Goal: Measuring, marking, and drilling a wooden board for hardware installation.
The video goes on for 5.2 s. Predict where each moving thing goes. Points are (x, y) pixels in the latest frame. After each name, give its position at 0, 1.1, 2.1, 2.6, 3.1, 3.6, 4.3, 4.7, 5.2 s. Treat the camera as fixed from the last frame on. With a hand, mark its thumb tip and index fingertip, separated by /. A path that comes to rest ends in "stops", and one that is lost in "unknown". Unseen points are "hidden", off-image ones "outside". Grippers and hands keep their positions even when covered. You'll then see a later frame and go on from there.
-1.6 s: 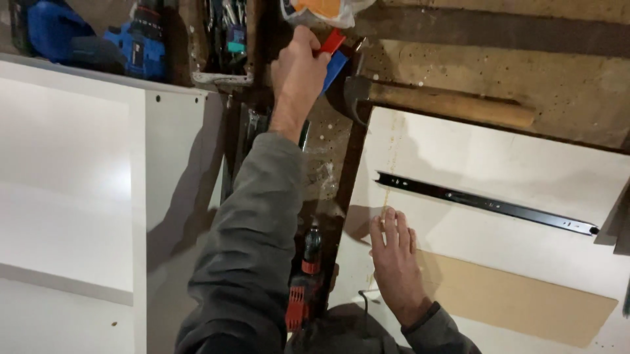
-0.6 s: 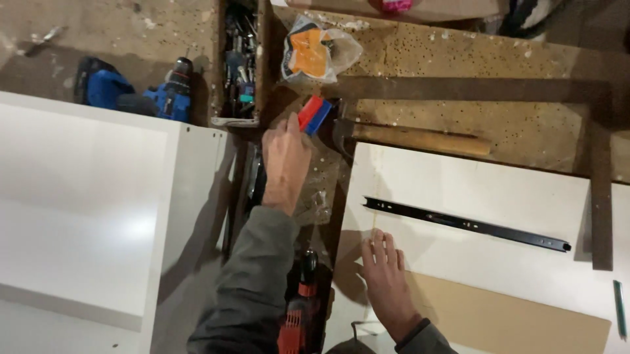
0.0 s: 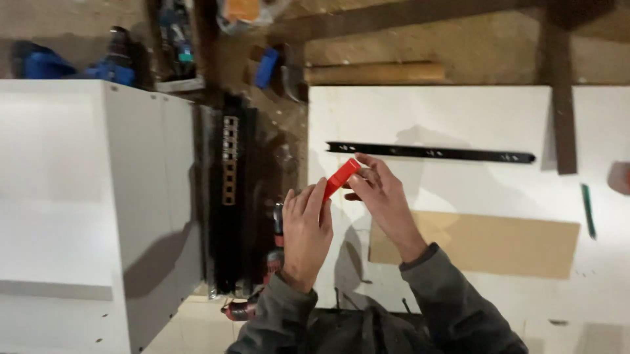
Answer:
red plastic bit case body: (333, 184) (365, 221) (345, 221) (326, 209) (319, 215) (320, 222) (309, 213) (311, 216) (331, 218)
red plastic case cap: (348, 169) (371, 227) (353, 226) (382, 211) (385, 195) (397, 190) stops
thin drill bit: hidden hidden hidden hidden hidden hidden (337, 231) (341, 234) (357, 232)
left hand: (327, 199)/(321, 177) (352, 212)/(368, 205) (338, 203)/(344, 194) (309, 194)/(320, 191) (298, 202)/(314, 194) (314, 222)/(305, 201) (279, 205)/(292, 190) (281, 208)/(296, 192) (299, 208)/(317, 192)
right hand: (350, 181)/(350, 162) (360, 232)/(372, 222) (350, 236)/(350, 214) (374, 225)/(382, 198) (375, 209)/(376, 197) (362, 202)/(337, 207) (357, 244)/(334, 211) (355, 243)/(343, 209) (364, 237)/(366, 202)

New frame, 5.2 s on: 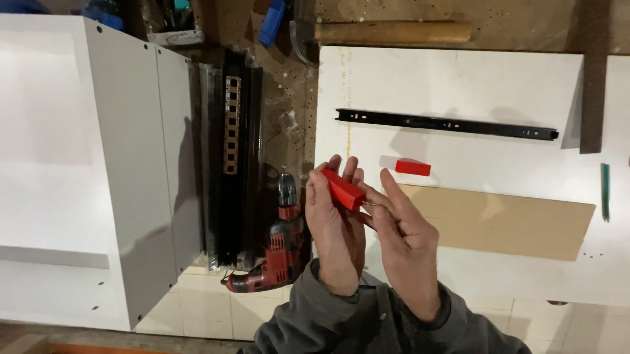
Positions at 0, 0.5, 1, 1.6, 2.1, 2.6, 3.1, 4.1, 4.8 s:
red plastic bit case body: (343, 189) (337, 186) (350, 187) (347, 184) (350, 186) (382, 202) (367, 191) (352, 184) (347, 183)
red plastic case cap: (413, 167) (413, 167) (413, 167) (413, 167) (413, 167) (413, 167) (413, 167) (395, 182) (382, 207)
thin drill bit: (372, 204) (369, 193) (374, 193) (379, 189) (382, 185) (394, 177) (373, 172) (354, 164) (349, 161)
left hand: (308, 176)/(328, 160) (311, 174)/(329, 162) (325, 176)/(347, 166) (329, 173)/(353, 168) (336, 173)/(352, 166) (376, 178)/(389, 177) (353, 175)/(363, 174) (336, 168)/(345, 165) (334, 167)/(338, 161)
right hand: (380, 209)/(384, 171) (389, 197)/(392, 163) (384, 197)/(397, 167) (375, 199)/(393, 177) (403, 180)/(425, 155) (411, 172)/(425, 155) (407, 197)/(418, 192) (391, 191)/(394, 171) (367, 203)/(365, 201)

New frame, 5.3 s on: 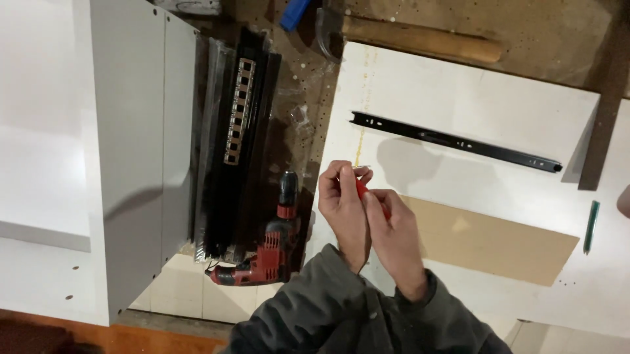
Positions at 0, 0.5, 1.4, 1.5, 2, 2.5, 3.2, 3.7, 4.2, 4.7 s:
red plastic bit case body: (361, 189) (322, 142) (275, 41) stops
red plastic case cap: (382, 208) (337, 158) (286, 67) stops
thin drill bit: (358, 167) (284, 146) (304, 197) (304, 203) (294, 165) (306, 162) (264, 215) (227, 350) outside outside
red corded drill: (276, 249) (276, 249) (276, 249) (276, 249) (296, 232) (294, 228) (289, 291) outside outside outside
left hand: (346, 173)/(350, 166) (265, 149)/(271, 142) (297, 208)/(303, 200) (303, 217)/(304, 205) (291, 166)/(296, 163) (301, 168)/(303, 171) (260, 220)/(266, 226) outside outside outside
right hand: (370, 199)/(366, 200) (336, 157)/(337, 157) (309, 199)/(307, 195) (310, 206)/(311, 202) (308, 272)/(304, 272) (279, 274)/(271, 276) (296, 324)/(291, 302) (380, 349)/(364, 322) outside/(361, 341) outside/(347, 327)

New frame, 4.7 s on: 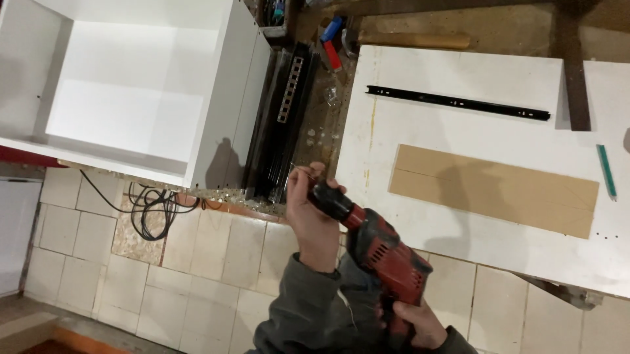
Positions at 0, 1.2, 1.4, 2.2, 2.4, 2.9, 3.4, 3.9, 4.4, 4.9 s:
thin drill bit: (299, 170) hidden hidden hidden hidden hidden hidden hidden (398, 78) (537, 180)
red corded drill: (386, 254) (333, 167) (336, 156) (328, 152) stops
blue cordless drill: hidden outside outside outside outside (216, 16) (202, 2) outside (454, 106) (545, 234)
short screwdriver bit: hidden hidden hidden outside outside outside outside outside (445, 37) (523, 172)
left hand: (299, 171)/(308, 170) (330, 102)/(333, 103) (325, 88)/(325, 87) (227, 61)/(224, 57) (227, 87)/(226, 84) unknown
right hand: (396, 299)/(385, 284) (328, 196)/(331, 200) (335, 196)/(338, 195) (307, 60)/(303, 74) outside (223, 6)/(240, 6) outside outside (445, 110)/(462, 83) (520, 232)/(537, 193)

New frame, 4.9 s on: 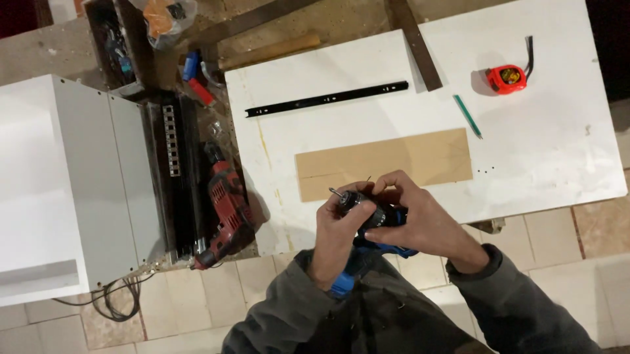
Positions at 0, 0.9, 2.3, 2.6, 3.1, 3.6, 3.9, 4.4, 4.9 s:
thin drill bit: (369, 179) (364, 154) hidden (329, 108) (290, 115) (258, 120) (241, 123) (308, 126) (346, 139)
blue cordless drill: (384, 234) (401, 211) (377, 165) (376, 165) (349, 161) (347, 159) (346, 155) (375, 180) (396, 191)
short screwdriver bit: (335, 192) (313, 175) (328, 141) (329, 131) (301, 134) (258, 134) (262, 138) stops
left hand: (367, 202)/(371, 189) (356, 186)/(362, 173) (346, 136)/(359, 136) (312, 119)/(337, 124) (287, 132)/(300, 128) (256, 141)/(253, 132) (252, 133)/(250, 126) (299, 123)/(309, 124) (336, 135)/(348, 137)
right hand: (370, 235)/(376, 190) (388, 229)/(375, 223) (382, 185)/(354, 192) (378, 177)/(351, 179) (353, 171)/(329, 177) (350, 169)/(329, 177) (347, 168)/(328, 171) (358, 194)/(346, 187) (376, 228)/(368, 216)

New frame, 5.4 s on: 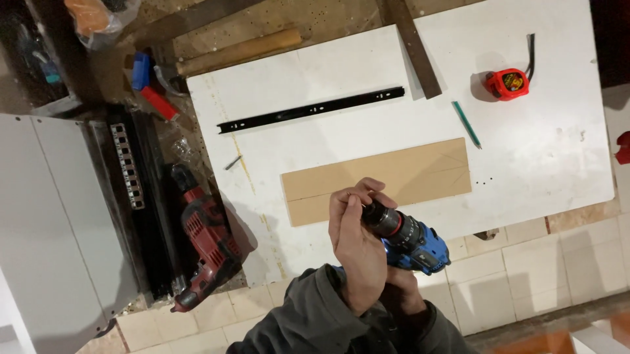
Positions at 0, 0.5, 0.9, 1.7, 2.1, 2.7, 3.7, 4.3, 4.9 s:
thin drill bit: (360, 203) (351, 199) (350, 198) (334, 196) (337, 199) (339, 201) (449, 216) (498, 217) (478, 217)
blue cordless drill: (411, 246) (402, 242) (401, 241) (403, 249) (405, 250) (405, 254) (493, 300) (558, 272) (534, 266)
tan rectangular wooden board: (377, 180) (377, 180) (377, 180) (377, 180) (377, 180) (377, 180) (377, 180) (403, 206) (410, 213)
left hand: (353, 200)/(366, 200) (341, 194)/(355, 192) (340, 194)/(353, 193) (386, 205)/(375, 200) (394, 214)/(386, 217) (396, 215)/(383, 213) (411, 232)/(387, 188) (457, 228)/(433, 174) (480, 207)/(447, 176)
right hand: (381, 269)/(368, 253) (373, 263)/(359, 249) (372, 262)/(360, 245) (369, 269)/(364, 256) (374, 271)/(366, 253) (376, 273)/(368, 257) (479, 318)/(477, 302) (568, 301)/(574, 304) (538, 284)/(541, 249)

